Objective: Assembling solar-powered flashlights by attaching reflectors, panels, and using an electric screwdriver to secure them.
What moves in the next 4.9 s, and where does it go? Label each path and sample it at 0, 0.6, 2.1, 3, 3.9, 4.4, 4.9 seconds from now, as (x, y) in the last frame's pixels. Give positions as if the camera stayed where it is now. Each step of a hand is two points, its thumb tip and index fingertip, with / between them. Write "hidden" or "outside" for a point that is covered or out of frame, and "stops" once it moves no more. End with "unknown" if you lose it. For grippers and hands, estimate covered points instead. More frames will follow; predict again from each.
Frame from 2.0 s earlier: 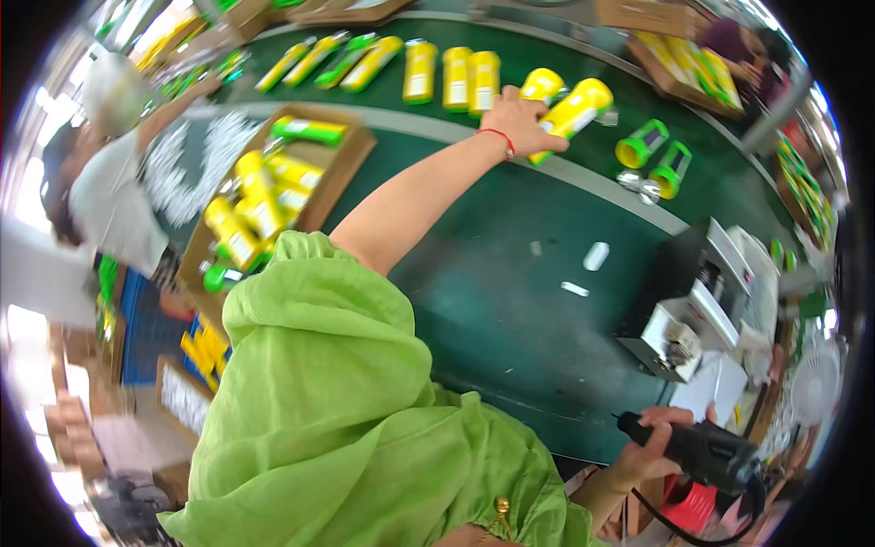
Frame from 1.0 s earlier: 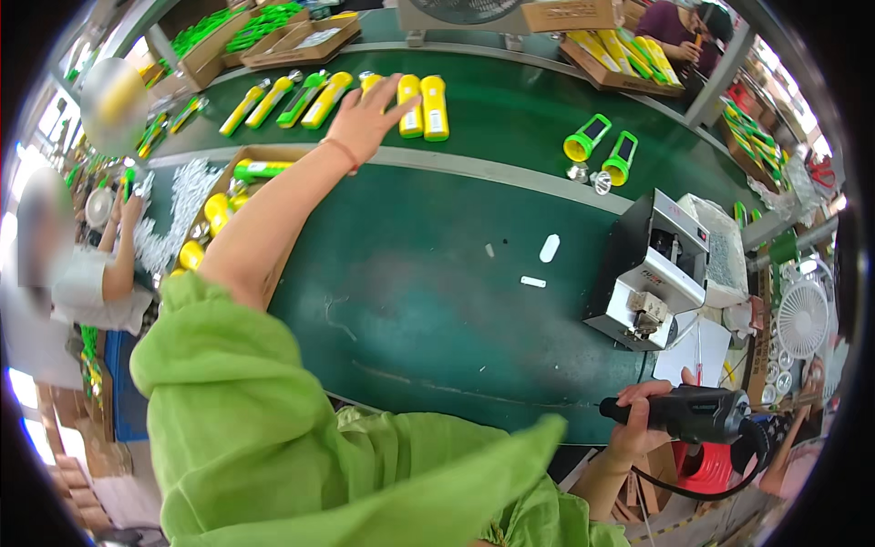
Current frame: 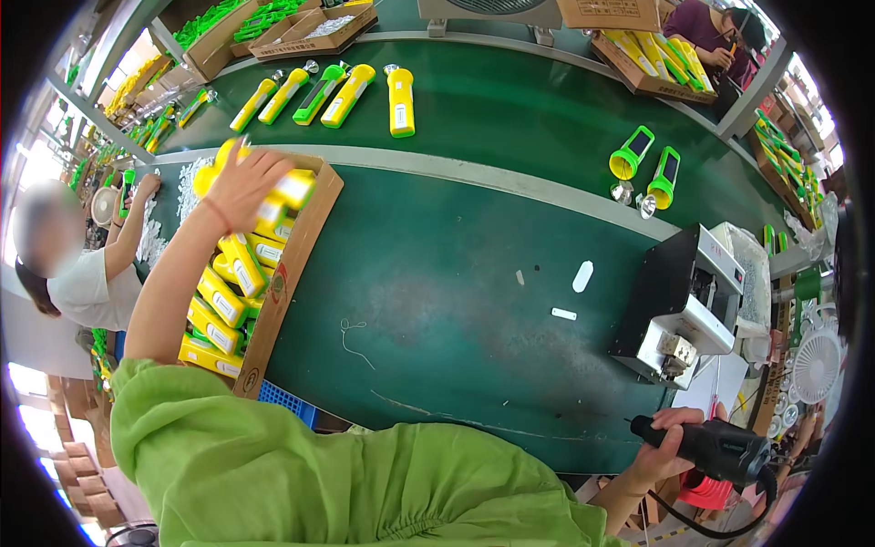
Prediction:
black electric screwdriver: (711, 447) (708, 483) (720, 414) (757, 422) (713, 445) (689, 465) (730, 455)
yellow and green solar flashlight: (401, 101) (410, 109) (575, 385) (578, 375) (577, 372) (578, 371) (588, 382)
left hand: (263, 209)/(296, 163) (397, 124)/(424, 115) (592, 423)/(597, 393) (594, 404)/(615, 372) (591, 397)/(615, 370) (593, 402)/(613, 373) (602, 413)/(623, 386)
right hand: (681, 425)/(726, 402) (675, 448)/(689, 434) (670, 386)/(717, 370) (741, 390)/(776, 373) (677, 408)/(735, 394) (646, 409)/(701, 400) (696, 415)/(739, 404)

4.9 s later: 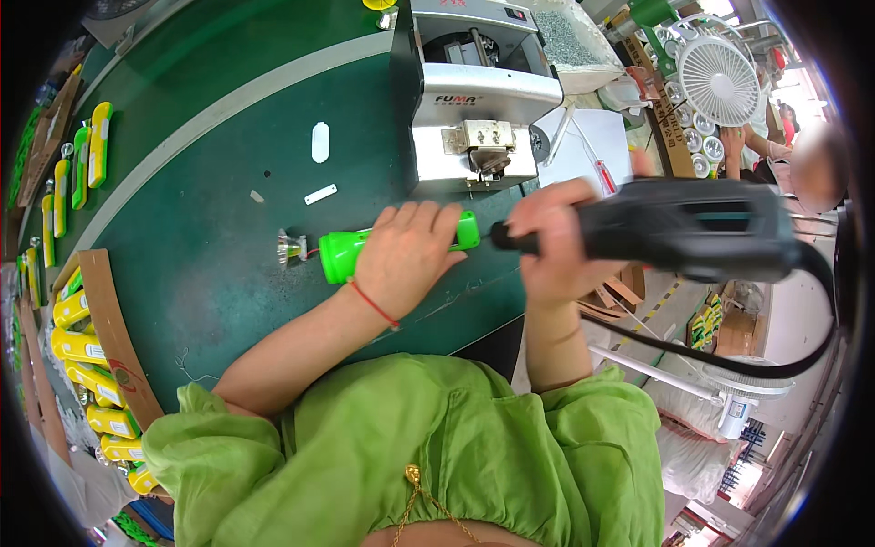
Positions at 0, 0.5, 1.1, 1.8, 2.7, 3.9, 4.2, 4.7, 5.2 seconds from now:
black electric screwdriver: (656, 230) (639, 100) (595, 142) (593, 221) (621, 241) (601, 286) (596, 279) (577, 274) (581, 284)
yellow and green solar flashlight: (399, 243) (425, 246) (455, 239) (446, 240) (447, 218) stops
left hand: (454, 261)/(453, 218) (376, 288)/(367, 227) (427, 275)/(414, 222) (424, 276)/(415, 223) (403, 256)/(403, 204) (417, 256)/(420, 240) (420, 261)/(423, 252) (415, 265)/(415, 212) (423, 261)/(423, 244)
right hand: (553, 204)/(622, 155) (541, 100)/(560, 90) (465, 163)/(526, 102) (456, 195)/(531, 124) (521, 209)/(620, 133) (530, 276)/(522, 238) (538, 273)/(531, 234) (497, 246)/(507, 220) (523, 286)/(519, 245)

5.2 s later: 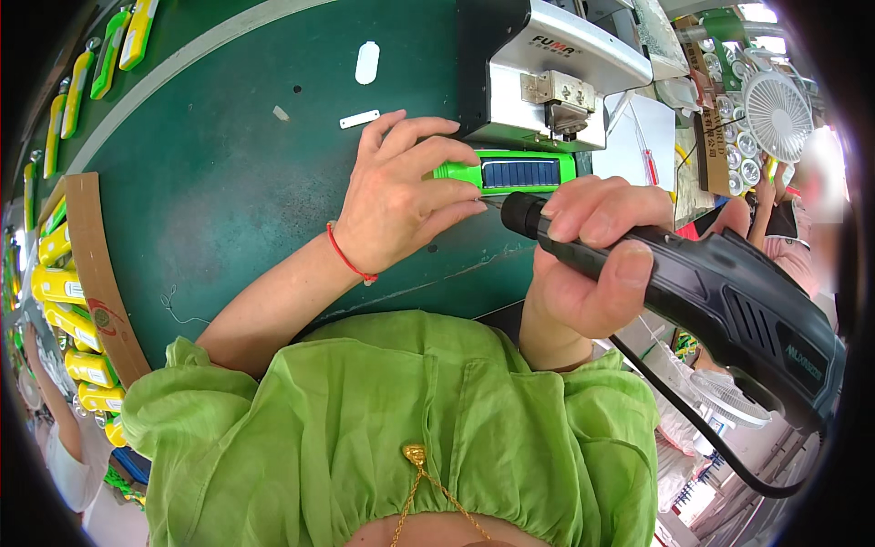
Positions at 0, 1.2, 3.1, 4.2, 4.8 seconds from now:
black electric screwdriver: (684, 280) (662, 276) (725, 244) (701, 255) (746, 186)
yellow and green solar flashlight: (499, 172) (496, 175) (365, 151) outside outside
yellow and green solar flashlight: (138, 30) (138, 30) (138, 30) (138, 30) (107, 86)
left hand: (464, 211)/(469, 191) (455, 212)/(472, 161) (354, 200)/(361, 131) outside (112, 71)/(86, 60)
right hand: (631, 270)/(615, 218) (538, 211)/(635, 179) (658, 214)/(722, 165) (644, 227)/(708, 178) (666, 155)/(733, 124)

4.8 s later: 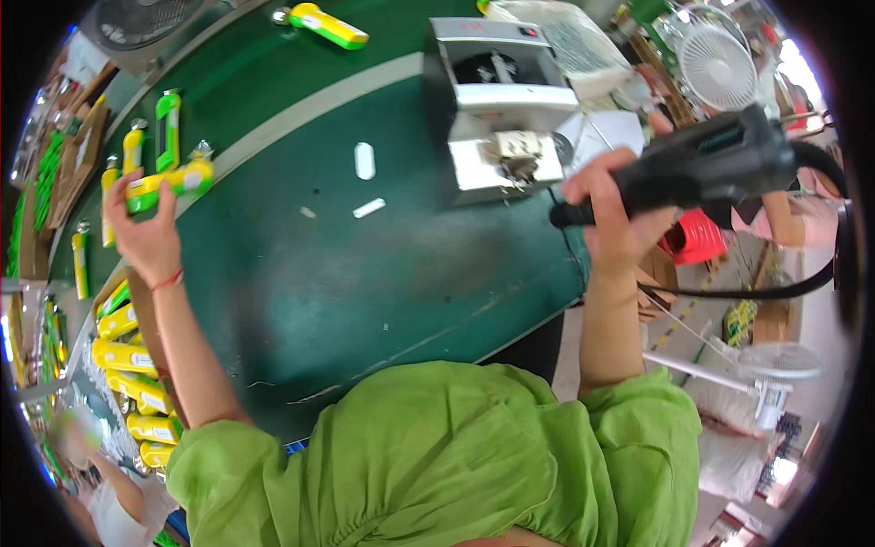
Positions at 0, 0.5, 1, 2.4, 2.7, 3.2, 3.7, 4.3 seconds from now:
black electric screwdriver: (684, 167) (670, 127) (643, 159) (633, 221) (669, 203) (612, 104) (644, 226) (663, 229)
yellow and green solar flashlight: (170, 186) (406, 258) (439, 263) (445, 266) (433, 259) (431, 252) stops
left hand: (171, 174)/(146, 161) (453, 284)/(471, 234) (491, 283)/(487, 242) (498, 287)/(494, 244) (491, 271)/(488, 229) (485, 258)/(480, 217) stops
right hand: (603, 174)/(659, 119) (572, 121)/(590, 110) (573, 151)/(591, 140) (538, 203)/(601, 161) (593, 190)/(657, 131) (568, 105)/(572, 90) (558, 217)/(604, 164) (599, 201)/(666, 159)

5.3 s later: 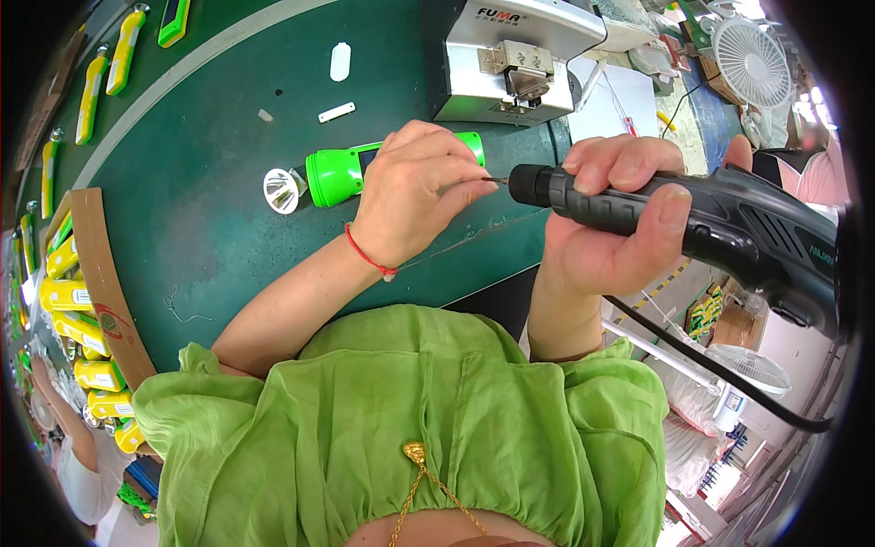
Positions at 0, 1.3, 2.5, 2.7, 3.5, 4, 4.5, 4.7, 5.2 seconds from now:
black electric screwdriver: (697, 222) (649, 188) (692, 61) (658, 20) (643, 62) (645, 81) (703, 81) (675, 34) (671, 165)
yellow and green solar flashlight: (394, 165) (392, 166) (486, 149) (487, 150) (479, 154) (469, 157) (474, 139) (474, 140) (463, 141)
left hand: (477, 191)/(480, 176) (432, 198)/(442, 155) (420, 191)/(429, 134) (423, 191)/(430, 134) (435, 192)/(439, 138) (438, 194)/(443, 139) (412, 180)/(417, 128) stops
right hand: (686, 204)/(727, 129) (532, 146)/(620, 109) (643, 25)/(642, 15) (610, 5)/outside (510, 55)/(579, 12) (501, 69)/(576, 22) (639, 38)/(708, 11) (610, 14)/outside (550, 133)/(643, 71)

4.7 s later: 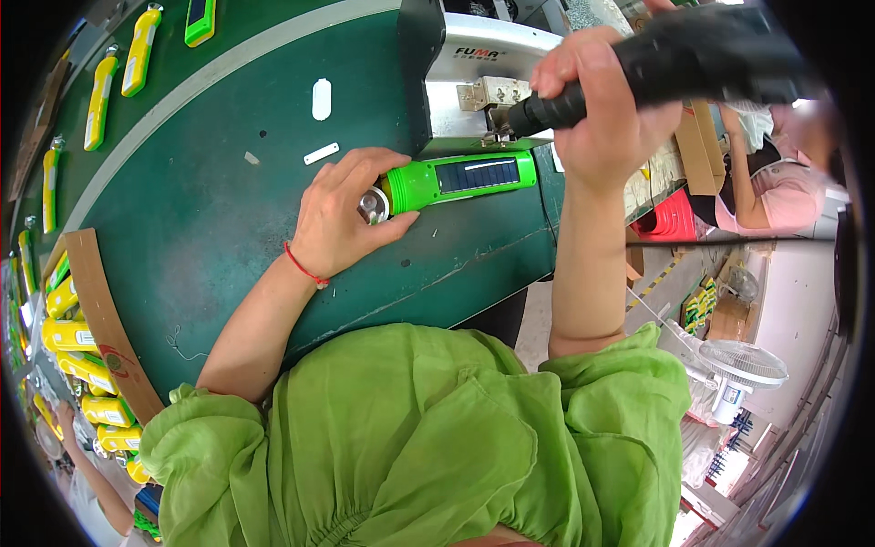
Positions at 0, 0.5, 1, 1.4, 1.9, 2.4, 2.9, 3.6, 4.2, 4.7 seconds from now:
black electric screwdriver: (663, 68) (652, 211) (619, 252) (605, 282) (573, 192) (639, 202) (696, 219) (732, 115) (609, 39) (615, 92)
yellow and green solar flashlight: (459, 178) (450, 178) (450, 175) (461, 184) (441, 184) (257, 20) outside stops
yellow and green solar flashlight: (201, 19) (201, 19) (201, 19) (201, 19) (201, 19) (201, 19) outside (386, 216) stops
left hand: (405, 213)/(405, 164) (407, 211)/(407, 159) (410, 209)/(410, 160) (416, 223)/(418, 170) (425, 214)/(421, 161) (259, 58)/(237, 48) (235, 18)/outside (419, 235)/(420, 174) (443, 231)/(433, 186) (447, 232)/(432, 188)
right hand: (595, 52)/(632, 12) (532, 190)/(628, 107) (487, 216)/(587, 145) (468, 252)/(557, 170) (456, 175)/(525, 121) (543, 210)/(616, 129) (626, 189)/(679, 145) (645, 71)/(689, 17) (553, 14)/outside (500, 95)/(548, 56)

